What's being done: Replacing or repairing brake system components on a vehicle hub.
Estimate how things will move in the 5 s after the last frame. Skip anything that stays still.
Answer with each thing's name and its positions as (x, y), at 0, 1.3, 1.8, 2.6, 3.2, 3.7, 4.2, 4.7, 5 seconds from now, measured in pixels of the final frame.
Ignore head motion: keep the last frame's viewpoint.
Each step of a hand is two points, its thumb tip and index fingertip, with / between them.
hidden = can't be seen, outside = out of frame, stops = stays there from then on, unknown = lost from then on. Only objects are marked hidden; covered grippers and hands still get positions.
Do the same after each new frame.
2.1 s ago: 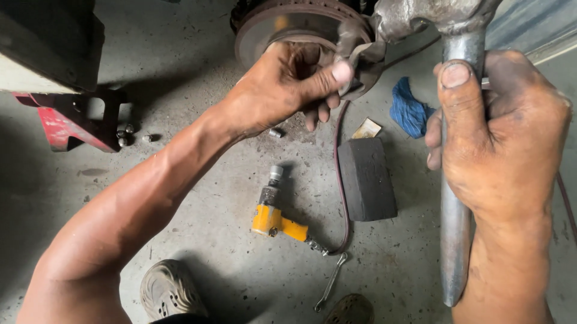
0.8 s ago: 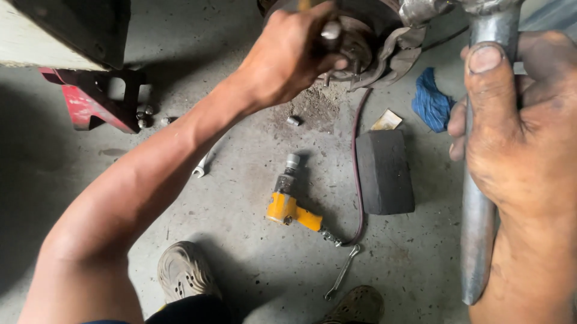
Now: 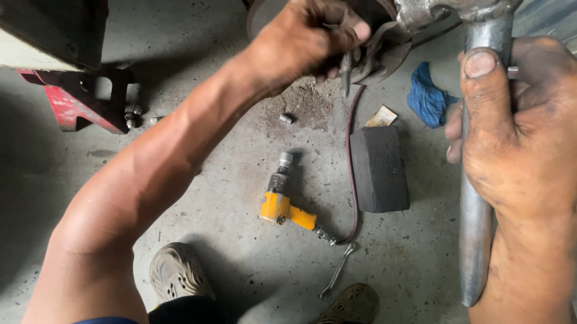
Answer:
steel ball-peen hammer: (484, 108) (413, 42) (417, 95) (415, 218) (403, 221) (397, 221) (389, 217) (398, 227) (408, 227)
slim steel chisel punch: (346, 67) (309, 43) (274, 38) (294, 98) (279, 102) (273, 88) (279, 108) (275, 105) (274, 116)
rusty brake rotor and hub assembly: (320, 22) (320, 22) (320, 22) (317, 32) (317, 34) (311, 27) (315, 31) (318, 29) (316, 34)
left hand: (362, 39)/(360, 45) (305, 49)/(306, 53) (280, 50)/(291, 43) (271, 57)/(311, 83) (280, 57)/(295, 86) (266, 32)/(303, 79) (294, 51)/(288, 76) (325, 55)/(316, 56) (268, 52)/(308, 85)
right hand: (473, 50)/(471, 67) (364, 11)/outside (378, 99)/(404, 30) (404, 225)/(417, 200) (388, 224)/(403, 200) (386, 230)/(399, 205) (380, 227)/(394, 199) (385, 238)/(395, 206) (399, 236)/(407, 203)

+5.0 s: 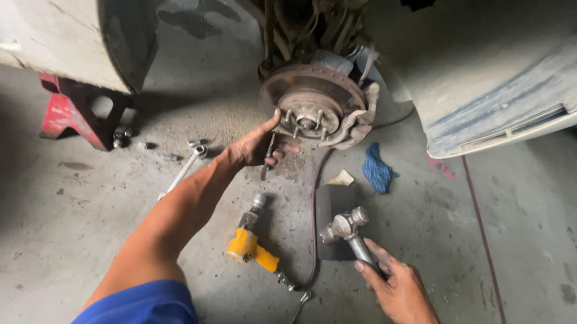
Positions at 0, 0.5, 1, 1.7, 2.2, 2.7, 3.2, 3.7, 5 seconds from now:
steel ball-peen hammer: (365, 258) (357, 256) (353, 252) (380, 247) (409, 217) (376, 167) (383, 183) (417, 199) (426, 191)
slim steel chisel punch: (269, 155) (280, 151) (262, 145) (342, 109) (331, 110) (326, 112) (329, 115) (337, 116) (337, 103)
left hand: (276, 108)/(298, 137) (284, 105)/(292, 134) (314, 108)/(296, 118) (340, 116)/(342, 114) (336, 123)/(330, 115) (333, 125)/(334, 115) (335, 125)/(337, 112) (339, 127)/(332, 125) (338, 116)/(335, 110)
right hand: (358, 265)/(365, 239) (349, 264)/(355, 241) (341, 256)/(350, 230) (362, 252)/(375, 219) (390, 213)/(422, 181) (363, 160)/(392, 119) (371, 170)/(399, 131) (401, 188)/(441, 154) (409, 179)/(452, 146)

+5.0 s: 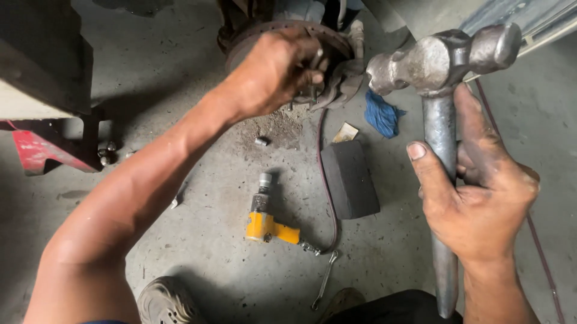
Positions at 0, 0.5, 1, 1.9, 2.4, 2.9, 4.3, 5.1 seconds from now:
steel ball-peen hammer: (440, 153) (417, 137) (456, 134) (449, 123) (444, 128) (451, 135) (412, 124) (395, 118)
slim steel chisel punch: (316, 61) (311, 74) (325, 69) (263, 49) (326, 81) hidden (319, 56) (311, 65)
left hand: (320, 77)/(315, 70) (307, 87)/(315, 73) (312, 79)/(323, 75) (275, 19)/(292, 29) (326, 103)/(338, 66) (331, 208)/(314, 197) (312, 67)/(313, 55) (317, 77)/(310, 63)
right hand: (417, 142)/(467, 90) (406, 144)/(451, 94) (437, 148)/(487, 97) (438, 106)/(432, 125) (424, 113)/(479, 61) (429, 116)/(482, 59) (395, 123)/(440, 76) (384, 121)/(418, 79)

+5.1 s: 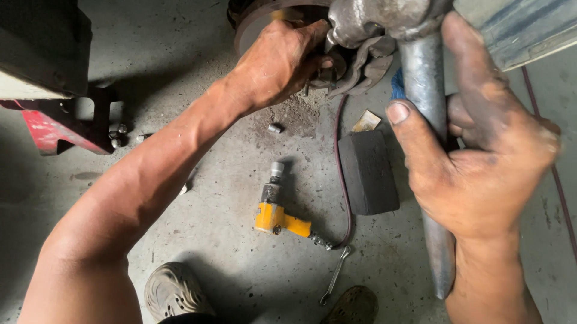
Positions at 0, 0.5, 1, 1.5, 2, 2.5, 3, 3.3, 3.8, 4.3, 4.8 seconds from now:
steel ball-peen hammer: (426, 112) (493, 106) (474, 96) (398, 121) (396, 111) (442, 100) (409, 111) (401, 112) (467, 102) (511, 116) (403, 117)
left hand: (332, 60)/(326, 42) (327, 66)/(315, 50) (323, 67)/(318, 46) (324, 67)/(323, 42) (328, 64)/(330, 31) (324, 63)/(312, 46) (326, 65)/(322, 44) (326, 67)/(329, 38) (327, 66)/(324, 46) (322, 61)/(312, 45) (324, 69)/(339, 36)
right hand: (411, 115)/(462, 60) (465, 128)/(523, 52) (429, 128)/(454, 90) (374, 116)/(395, 55) (374, 112)/(397, 48) (429, 118)/(460, 79) (396, 109)/(413, 60) (375, 109)/(394, 54) (404, 108)/(445, 42) (470, 152)/(502, 159) (385, 120)/(410, 67)

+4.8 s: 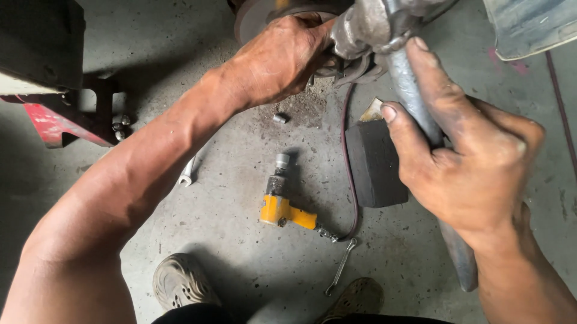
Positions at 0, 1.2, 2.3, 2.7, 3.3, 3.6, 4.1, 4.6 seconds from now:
steel ball-peen hammer: (419, 112) (484, 122) (425, 143) (427, 193) (358, 245) (357, 256) (355, 257) (341, 260)
slim steel chisel punch: hidden (343, 40) (332, 44) (242, 34) (300, 114) (301, 115) (289, 115) (294, 113)
rusty brake rotor and hub assembly: (306, 25) (306, 25) (306, 25) (306, 25) (312, 30) (317, 30) stops
left hand: (331, 58)/(349, 21) (337, 57)/(344, 31) (314, 57)/(344, 23) (268, 37)/(267, 33) (271, 60)/(327, 78) (267, 67)/(312, 88) (265, 58)/(330, 84) (272, 61)/(316, 87)
right hand: (398, 115)/(429, 57) (448, 118)/(518, 53) (403, 136)/(426, 85) (413, 208)/(431, 159) (356, 253)/(354, 230) (359, 265)/(355, 243) (360, 264)/(356, 245) (352, 267)/(343, 251)

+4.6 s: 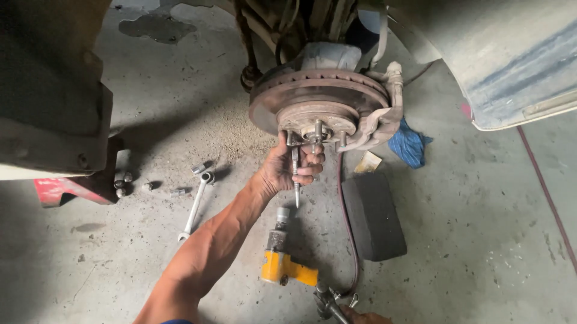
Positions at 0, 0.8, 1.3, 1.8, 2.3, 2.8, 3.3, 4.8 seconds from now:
steel ball-peen hammer: (341, 315) (345, 306) (349, 308) (430, 271) (493, 251) (457, 212) (379, 247) (336, 232)
slim steel chisel punch: (296, 176) (255, 227) (333, 182) (363, 124) (364, 137) (359, 130) (227, 242) (260, 252)
left hand: (276, 131)/(316, 152) (278, 197)/(278, 190) (346, 210)/(354, 214) (334, 111)/(330, 122) (326, 131)/(335, 132) (325, 129)/(328, 131) (229, 241)/(227, 227) (242, 34)/(245, 50)
right hand: (352, 322)/(342, 304) (345, 320)/(340, 290) (348, 321)/(341, 292) (418, 279)/(426, 240) (476, 235)/(528, 198) (442, 214)/(468, 188) (366, 250)/(372, 236) (396, 74)/(391, 85)

